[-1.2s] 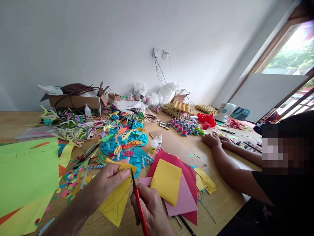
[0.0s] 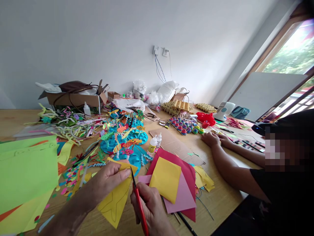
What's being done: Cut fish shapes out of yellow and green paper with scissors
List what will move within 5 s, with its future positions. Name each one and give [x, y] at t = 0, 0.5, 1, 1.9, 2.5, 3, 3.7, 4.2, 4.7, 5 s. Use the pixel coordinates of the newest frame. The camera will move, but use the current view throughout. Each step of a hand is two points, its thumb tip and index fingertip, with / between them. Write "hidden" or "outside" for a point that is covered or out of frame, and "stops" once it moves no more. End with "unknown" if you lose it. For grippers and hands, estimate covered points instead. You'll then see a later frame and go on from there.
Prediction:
yellow paper with fish drawing: [116, 197] [116, 199] [110, 206] [119, 179] [124, 163] [111, 170] [112, 172] [113, 172] [114, 168] [114, 163]
red-handled scissors: [138, 198] [139, 199] [141, 205] [149, 212] [151, 184] [139, 189] [140, 191] [141, 190] [142, 193] [141, 193]
left hand: [132, 170]/[128, 181] [134, 172]/[130, 185] [131, 179]/[128, 188] unknown
right hand: [128, 192]/[137, 208] [131, 191]/[136, 206] [133, 200]/[143, 215] [140, 212]/[155, 219] [146, 176]/[138, 195] [134, 182]/[130, 200] [136, 184]/[130, 203] [135, 182]/[133, 201] [132, 188]/[137, 205] [132, 190]/[137, 204]

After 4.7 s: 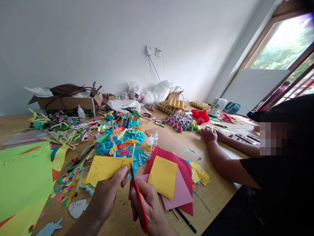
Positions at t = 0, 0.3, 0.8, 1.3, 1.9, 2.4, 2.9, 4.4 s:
yellow paper with fish drawing: [109, 169] [109, 165] [111, 163] [112, 164] [114, 161] [115, 162] [115, 162] [119, 166]
left hand: [127, 164]/[120, 178] [128, 165]/[121, 177] [127, 167]/[120, 178] [129, 167]/[121, 179] [128, 167]/[120, 179] [129, 168]/[121, 178] [127, 166]/[120, 179] [128, 171]/[122, 179]
right hand: [129, 187]/[134, 204] [128, 190]/[133, 204] [128, 189]/[131, 206] [131, 189]/[133, 207] [131, 193]/[137, 208] stops

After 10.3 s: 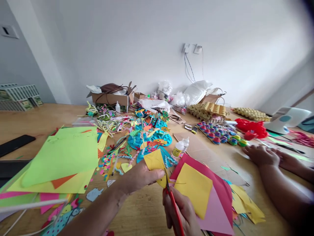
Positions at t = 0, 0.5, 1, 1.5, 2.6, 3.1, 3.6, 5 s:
yellow paper with fish drawing: [156, 165] [159, 166] [157, 164] [154, 164] [156, 165] [156, 165] [157, 169] [155, 173]
left hand: [166, 173]/[164, 173] [166, 176]/[164, 174] [167, 170]/[169, 169] [161, 169]/[159, 174] [165, 171]/[162, 175] [164, 170]/[161, 176] [165, 171]/[168, 176] [163, 173]/[167, 175]

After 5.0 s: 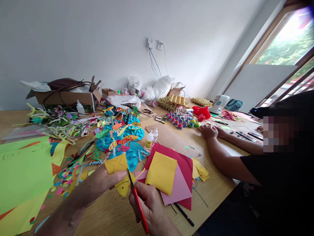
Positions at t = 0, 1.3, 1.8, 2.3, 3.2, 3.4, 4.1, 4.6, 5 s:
yellow paper with fish drawing: [120, 173] [120, 176] [120, 181] stops
left hand: [127, 171]/[132, 171] [126, 171]/[128, 175] [127, 174]/[130, 176] [129, 170]/[131, 174] [129, 172]/[130, 177] [128, 173]/[132, 171] [128, 170]/[130, 177] [128, 170]/[127, 178] [129, 170]/[129, 175]

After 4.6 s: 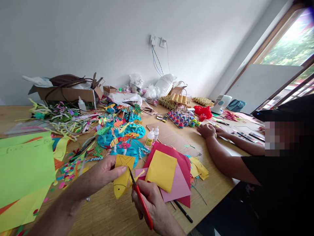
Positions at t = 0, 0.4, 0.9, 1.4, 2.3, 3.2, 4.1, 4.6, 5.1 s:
yellow paper with fish drawing: [122, 176] [122, 176] [123, 178] [120, 176] [121, 177] [123, 173] [129, 172] [131, 174] [132, 174]
left hand: [130, 166]/[129, 174] [130, 166]/[130, 171] [130, 166]/[131, 171] [127, 165]/[130, 168] [127, 166]/[131, 170] [128, 160]/[127, 162] [132, 161]/[133, 165] [132, 164]/[129, 169] [132, 165]/[127, 173]
right hand: [131, 191]/[140, 205] [129, 194]/[142, 203] [131, 192]/[141, 202] [130, 192]/[139, 202] [128, 191]/[141, 200] [123, 179]/[119, 196] [132, 178]/[127, 198] [130, 179]/[123, 199] [130, 181]/[125, 200]

